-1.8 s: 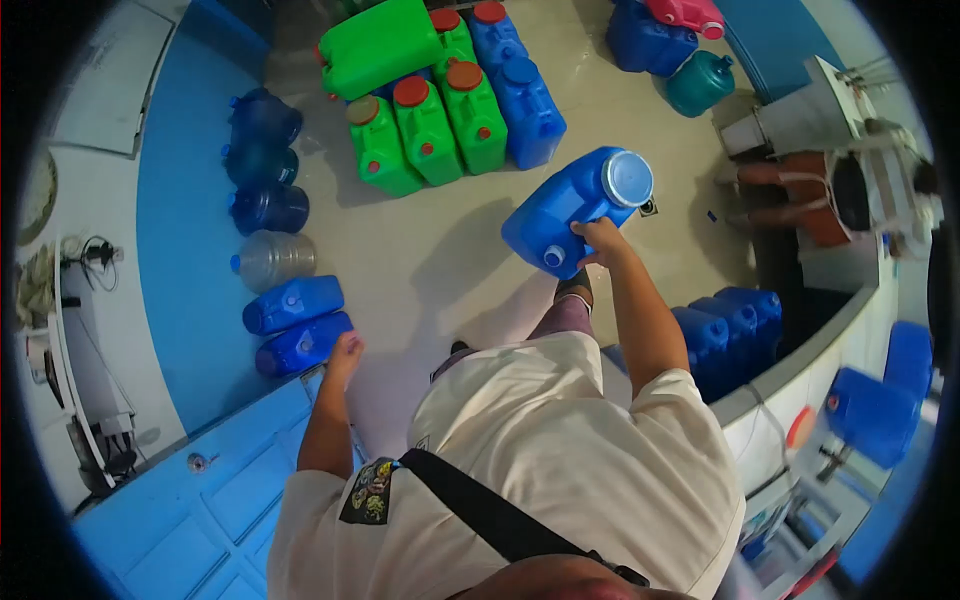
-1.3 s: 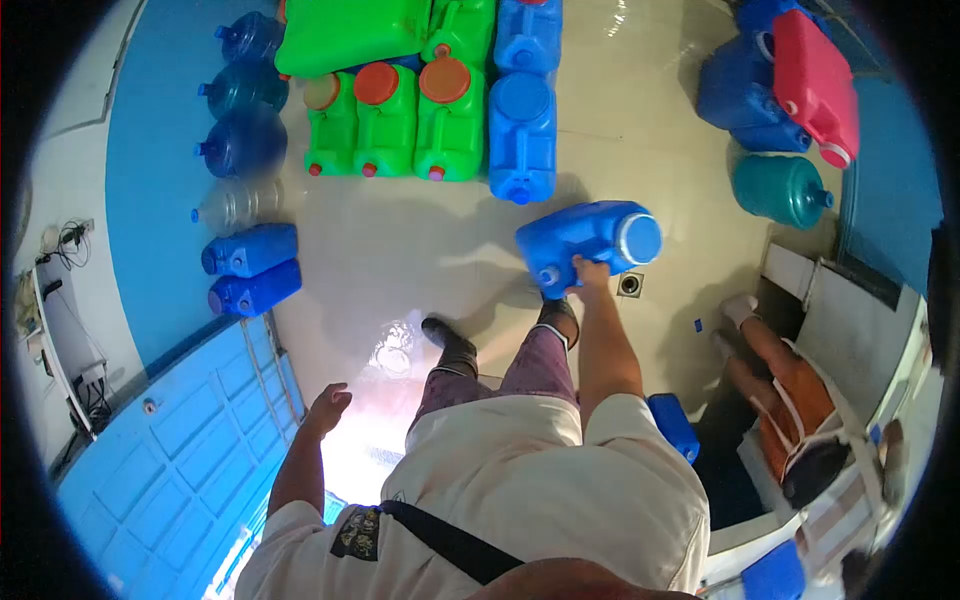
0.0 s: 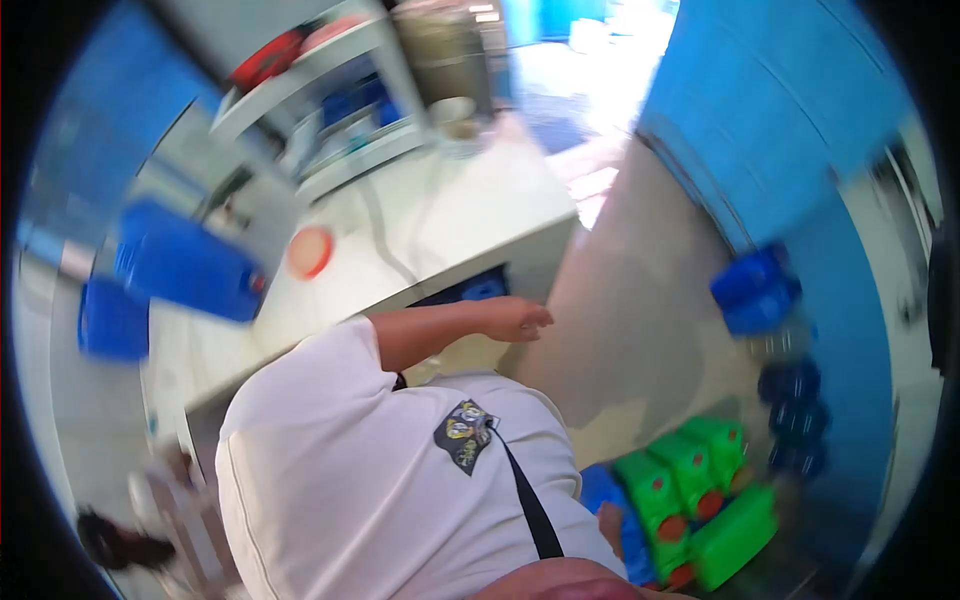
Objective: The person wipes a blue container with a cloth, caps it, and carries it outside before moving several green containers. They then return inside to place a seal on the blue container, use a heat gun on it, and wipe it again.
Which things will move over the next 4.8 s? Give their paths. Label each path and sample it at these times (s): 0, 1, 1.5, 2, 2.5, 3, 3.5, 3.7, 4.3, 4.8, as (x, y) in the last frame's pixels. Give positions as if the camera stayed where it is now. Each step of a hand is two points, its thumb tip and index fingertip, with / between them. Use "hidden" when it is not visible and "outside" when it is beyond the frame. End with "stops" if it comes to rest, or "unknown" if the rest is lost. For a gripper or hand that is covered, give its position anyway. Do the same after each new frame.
pink cloth: (333, 30) (333, 30) (333, 30) (325, 37) (197, 230) (194, 226) (233, 199) (248, 207) (244, 250) (170, 260)
left hand: (537, 334)/(548, 321) (108, 268)/(114, 258) (115, 271)/(130, 256) (115, 260)/(130, 247) (125, 301)/(121, 291) (200, 232)/(195, 228) (214, 192)/(214, 198) (233, 190)/(230, 191) (175, 245)/(164, 235) (108, 281)/(108, 266)
right hand: (600, 500)/(605, 502) (354, 197)/(349, 192) (282, 49)/(287, 44) (307, 37)/(313, 35) (196, 206)/(192, 201) (195, 203)/(190, 214) (250, 166)/(249, 174) (260, 203)/(264, 203) (218, 251)/(221, 249) (146, 245)/(140, 233)

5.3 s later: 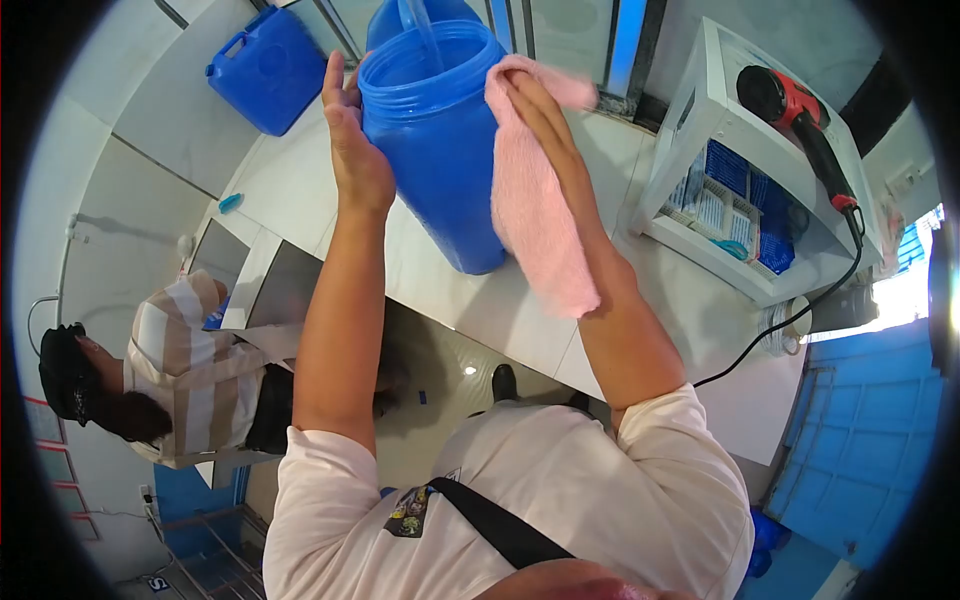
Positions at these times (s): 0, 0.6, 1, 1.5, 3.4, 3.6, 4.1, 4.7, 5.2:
pink cloth: (537, 187) (438, 153) (431, 164) (513, 187) (457, 272) (419, 285) (434, 179) (388, 184) (368, 95)
left hand: (320, 109)/(339, 56) (231, 109)/(318, 60) (204, 103)/(264, 64) (309, 80)/(363, 41) (318, 211)/(326, 201) (300, 253)/(311, 233) (477, 198)/(433, 145) (400, 150)/(402, 134) (379, 55)/(406, 52)
right hand: (502, 117)/(498, 80) (404, 195)/(378, 165) (379, 187)/(342, 152) (484, 220)/(483, 196) (471, 258)/(448, 243) (437, 258)/(408, 244) (539, 107)/(546, 75) (545, 120)/(531, 78) (545, 122)/(534, 73)

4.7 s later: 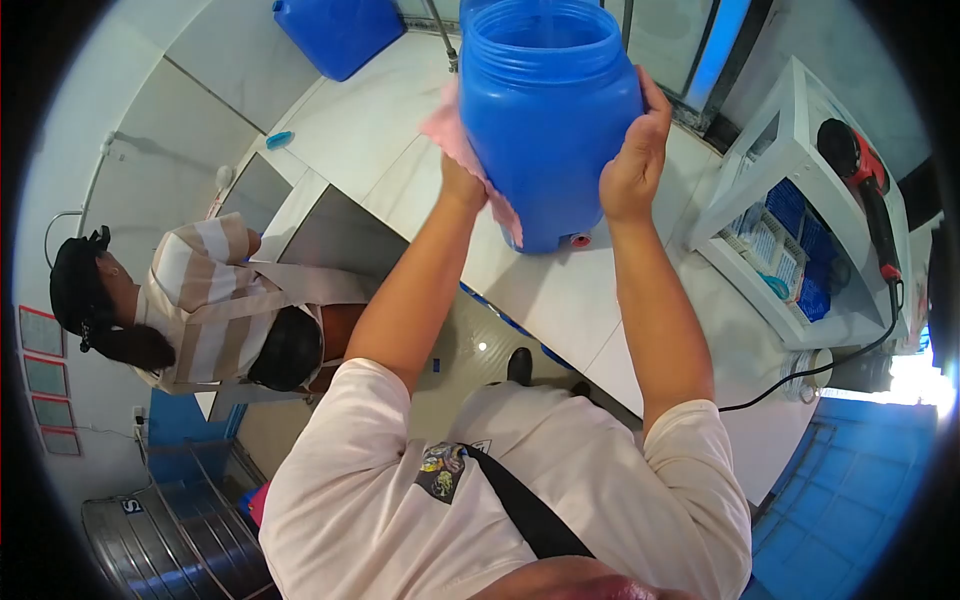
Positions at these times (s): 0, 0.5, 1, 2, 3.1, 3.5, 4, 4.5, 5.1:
pink cloth: (462, 147) (450, 52) outside (443, 154) (620, 29) (637, 138) outside (633, 51) (579, 242)
left hand: (485, 115)/(487, 99) (471, 15)/(498, 18) outside (448, 131)/(458, 119) (454, 9)/outside (437, 4)/(494, 7) (428, 1)/(482, 0) (430, 5)/(487, 5) (419, 14)/(486, 26)
right hand: (653, 120)/(641, 74) (653, 123)/(643, 71) (645, 121)/(645, 72) (605, 210)/(619, 181) (645, 55)/(603, 53) (673, 151)/(633, 110) outside (636, 101)/(620, 53) (559, 257)/(531, 237)

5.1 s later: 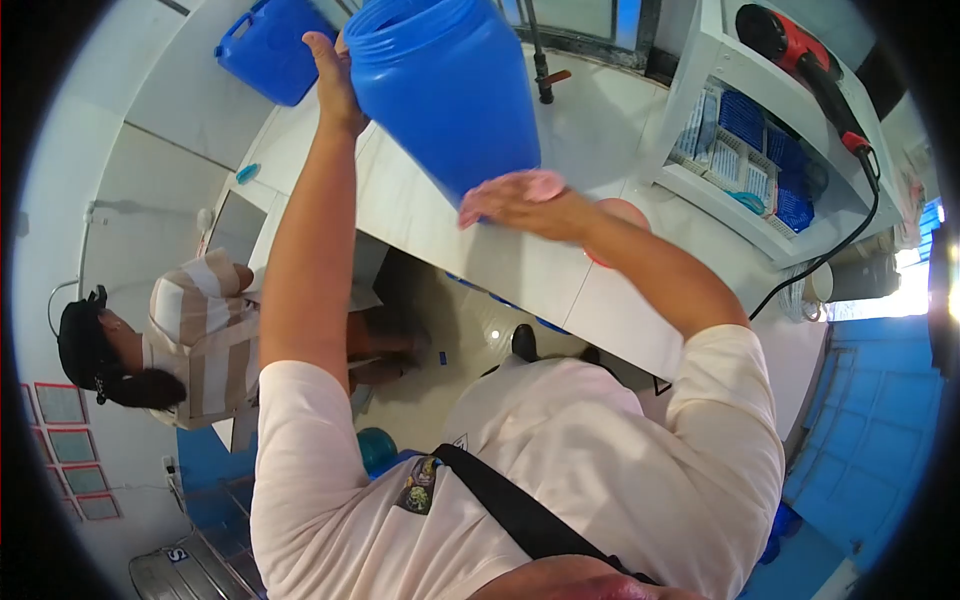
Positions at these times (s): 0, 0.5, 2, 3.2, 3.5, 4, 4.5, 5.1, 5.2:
pink cloth: (513, 192) (537, 83) outside (483, 205) (514, 80) (542, 167) hidden hidden hidden
left hand: (309, 34)/(380, 23) (300, 42)/(371, 26) (304, 45)/(373, 24) (293, 55)/(375, 21) (298, 58)/(372, 21) (307, 55)/(371, 24) (311, 52)/(375, 28) stops
right hand: (496, 211)/(466, 199) (542, 99)/(532, 77) outside (487, 199)/(455, 196) (481, 127)/(497, 71) (550, 135)/(535, 130) outside (529, 41)/(493, 44) (551, 93)/(521, 98)

